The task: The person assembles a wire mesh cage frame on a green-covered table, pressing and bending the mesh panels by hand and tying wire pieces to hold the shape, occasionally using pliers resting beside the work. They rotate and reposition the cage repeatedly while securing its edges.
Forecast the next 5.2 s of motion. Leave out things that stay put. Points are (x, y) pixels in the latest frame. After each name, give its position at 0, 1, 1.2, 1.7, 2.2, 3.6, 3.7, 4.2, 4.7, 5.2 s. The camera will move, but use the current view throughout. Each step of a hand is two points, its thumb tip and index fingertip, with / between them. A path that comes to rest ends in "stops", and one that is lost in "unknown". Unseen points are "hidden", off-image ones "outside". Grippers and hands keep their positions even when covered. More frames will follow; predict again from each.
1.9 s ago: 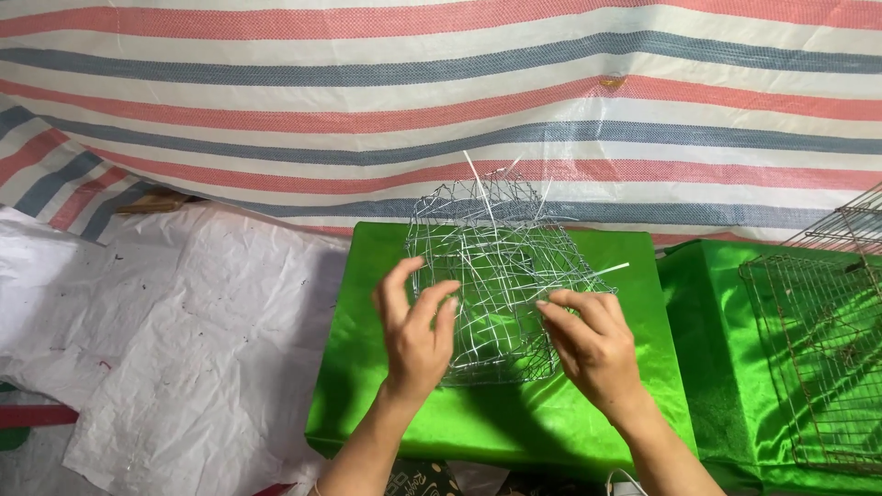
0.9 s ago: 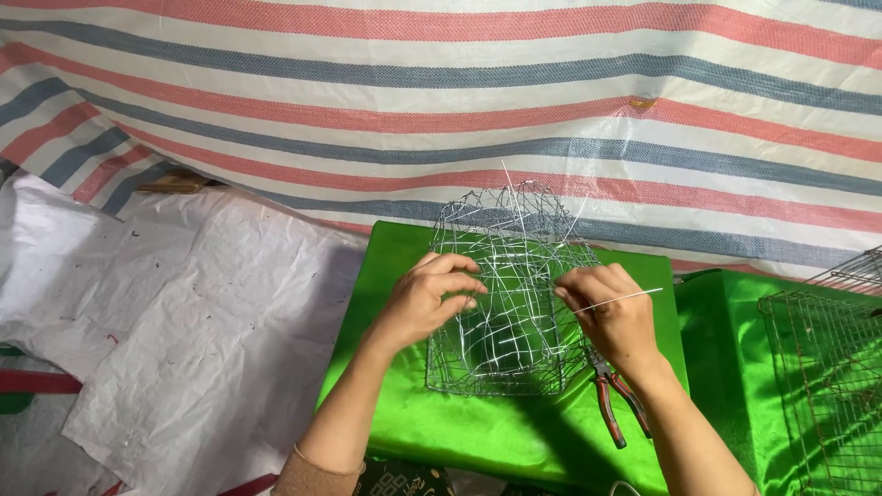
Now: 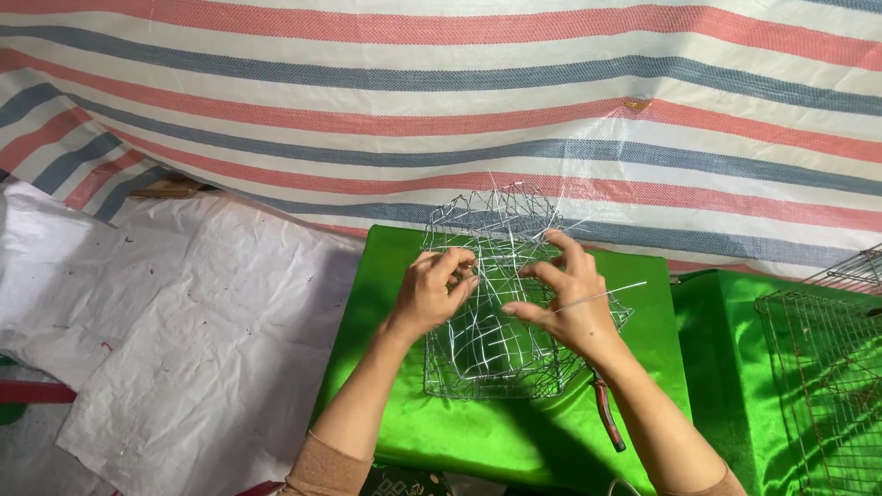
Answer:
left hand: (474, 278)/(474, 259) (470, 273)/(479, 262) (470, 270)/(479, 257) (469, 279)/(483, 261) (469, 292)/(472, 282) (449, 307)/(456, 299) (452, 298)/(455, 300) (462, 296)/(456, 303) (448, 306)/(459, 297) (469, 301)/(465, 307)
right hand: (503, 304)/(523, 275) (515, 281)/(517, 283) (524, 276)/(524, 274) (525, 270)/(512, 261) (530, 276)/(534, 276) (511, 292)/(522, 291) (512, 293)/(524, 293) (513, 299)/(536, 305) (516, 297)/(528, 297) (518, 289)/(529, 295)

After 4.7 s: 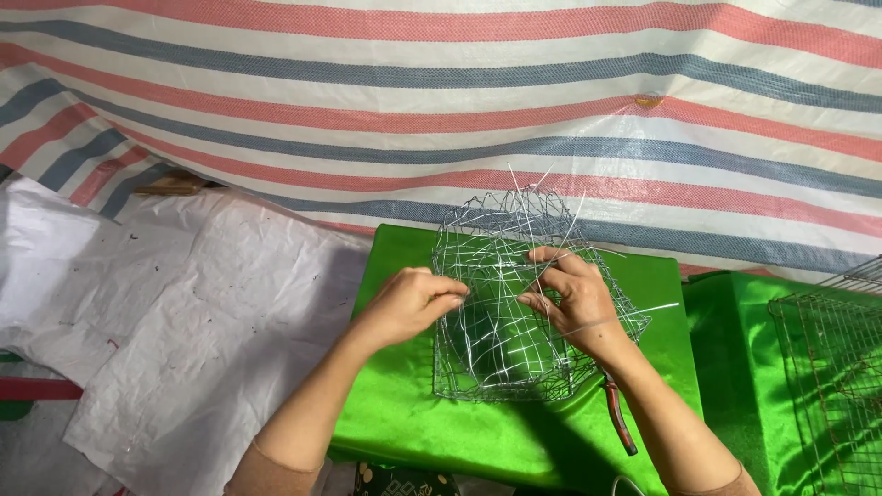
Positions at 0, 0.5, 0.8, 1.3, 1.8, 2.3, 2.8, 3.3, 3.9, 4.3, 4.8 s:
silver wire mesh cage: (522, 298) (522, 300) (517, 297) (519, 297) (517, 297) (516, 293) (510, 282) (519, 266) (508, 288) (515, 285) (533, 277)
left hand: (454, 302)/(465, 293) (475, 298)/(470, 304) (488, 291)/(498, 281) (497, 295)/(491, 288) (494, 293)/(492, 291) (480, 275)/(491, 275) (446, 273)/(434, 238) (455, 343)/(430, 289) (454, 386)/(411, 324) (457, 373)/(421, 325) (481, 355)/(434, 296)
right hand: (522, 295)/(534, 296) (524, 287)/(535, 293) (524, 289)/(531, 290) (525, 286)/(530, 286) (528, 273)/(530, 274) (596, 310)/(634, 275) (589, 304)/(604, 276) (629, 284)/(634, 257) (606, 317)/(607, 299) (613, 317)/(613, 302) (624, 330)/(629, 311)

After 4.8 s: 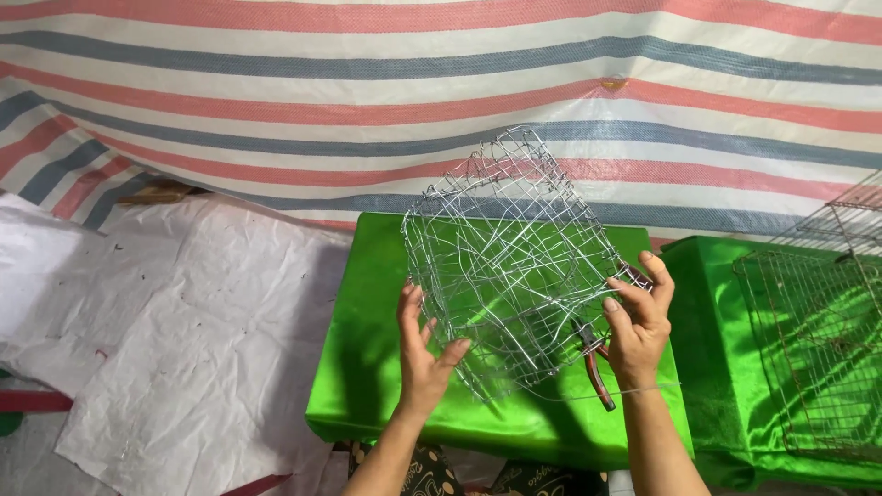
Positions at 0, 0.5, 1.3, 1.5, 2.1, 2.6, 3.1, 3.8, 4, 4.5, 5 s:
silver wire mesh cage: (513, 260) (528, 264) (499, 295) (493, 295) (485, 302) stops
left hand: (467, 340)/(418, 287) (477, 335)/(435, 287) (428, 298)/(439, 280) (418, 291)/(424, 278) (431, 288)/(443, 276) (462, 287)/(444, 323) (468, 296)/(437, 324) (467, 294)/(477, 293) (466, 290)/(485, 287) (468, 274)/(483, 265) (444, 295)/(454, 305)
right hand: (604, 304)/(607, 285) (615, 313)/(618, 295) (579, 341)/(580, 316) (585, 314)/(583, 300) (527, 300)/(527, 301) (522, 293)/(523, 295) (511, 295)/(515, 296) (491, 281)/(499, 284) (492, 280)/(502, 288) (486, 299)/(499, 233) (479, 298)/(493, 226)

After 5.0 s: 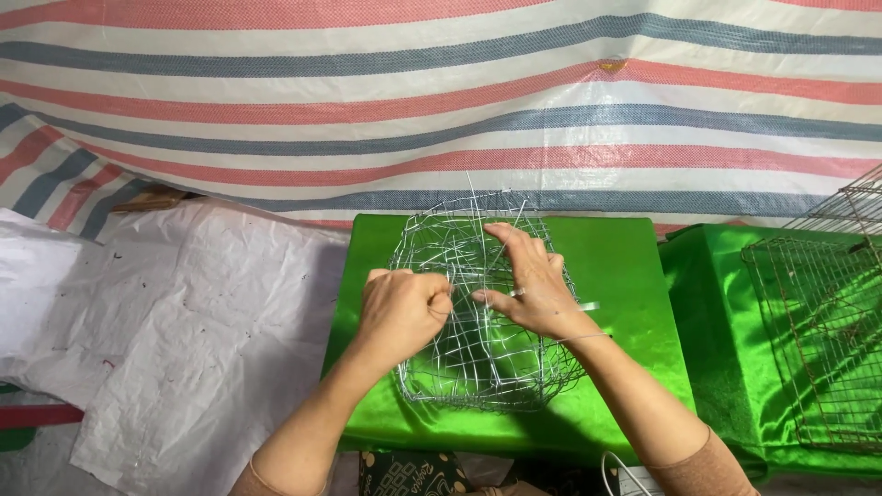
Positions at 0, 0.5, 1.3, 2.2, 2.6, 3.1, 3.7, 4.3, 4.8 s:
left hand: (435, 295)/(447, 304) (416, 274)/(430, 280) (404, 283)/(414, 289) (411, 288)/(419, 288) (431, 296)/(437, 302) (409, 291)/(412, 296) (409, 283)/(422, 290) (406, 272)/(419, 278) (417, 273)/(423, 288)
right hand: (473, 296)/(484, 222) (475, 294)/(473, 256) (479, 293)/(477, 271) (483, 293)/(480, 276) (483, 294)/(483, 279) (482, 292)/(483, 288) (454, 313)/(448, 266) (459, 275)/(459, 261) (471, 262)/(464, 258)

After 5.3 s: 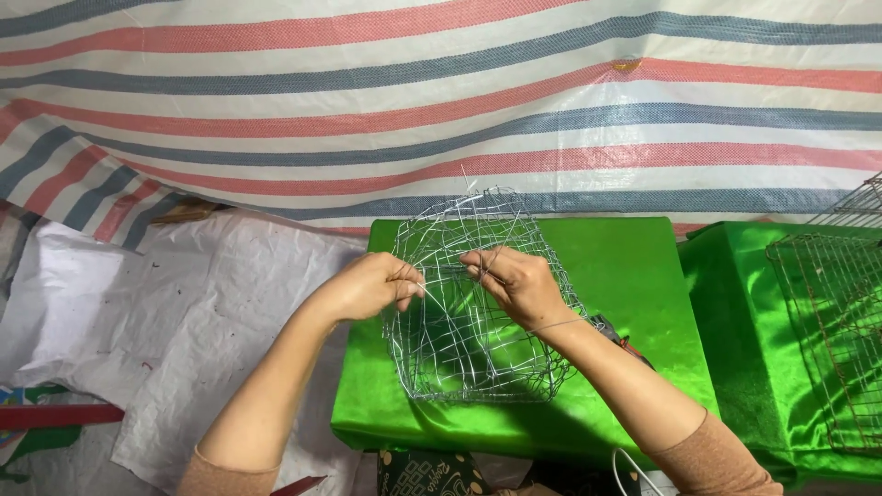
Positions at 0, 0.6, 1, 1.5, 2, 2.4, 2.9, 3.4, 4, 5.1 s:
left hand: (413, 291)/(418, 302) (413, 300)/(410, 310) (444, 302)/(435, 309) (441, 304)/(441, 315) (439, 302)/(440, 314) (444, 308)/(445, 317) (449, 303)/(441, 313) (448, 300)/(447, 309) (448, 300)/(447, 309) (462, 299)/(463, 298)
right hand: (472, 265)/(465, 263) (470, 270)/(465, 265) (479, 297)/(476, 289) (478, 300)/(474, 291) (471, 297)/(478, 295) (479, 298)/(480, 302) (488, 300)/(491, 302) (506, 298)/(507, 296) (501, 306)/(503, 307) (498, 319)/(497, 316)

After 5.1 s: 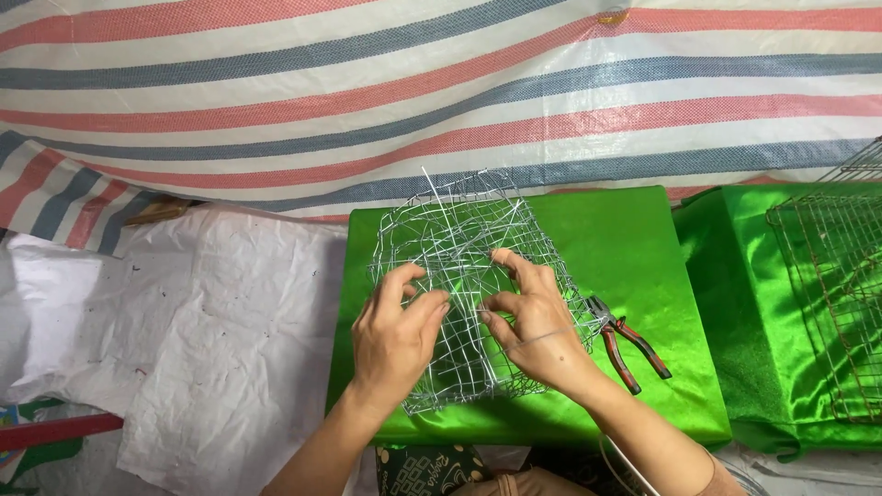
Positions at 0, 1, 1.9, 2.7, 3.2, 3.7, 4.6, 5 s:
left hand: (442, 301)/(444, 298) (433, 309)/(428, 288) (431, 297)/(443, 298) (380, 317)/(382, 305) (407, 303)/(408, 283) (410, 301)/(417, 289) (433, 316)/(443, 305) (416, 312)/(433, 309)
right hand: (485, 317)/(483, 313) (479, 309)/(478, 291) (483, 298)/(483, 299) (502, 293)/(498, 277) (502, 298)/(490, 273) (500, 298)/(493, 283) (509, 304)/(493, 310) (508, 315)/(485, 317)

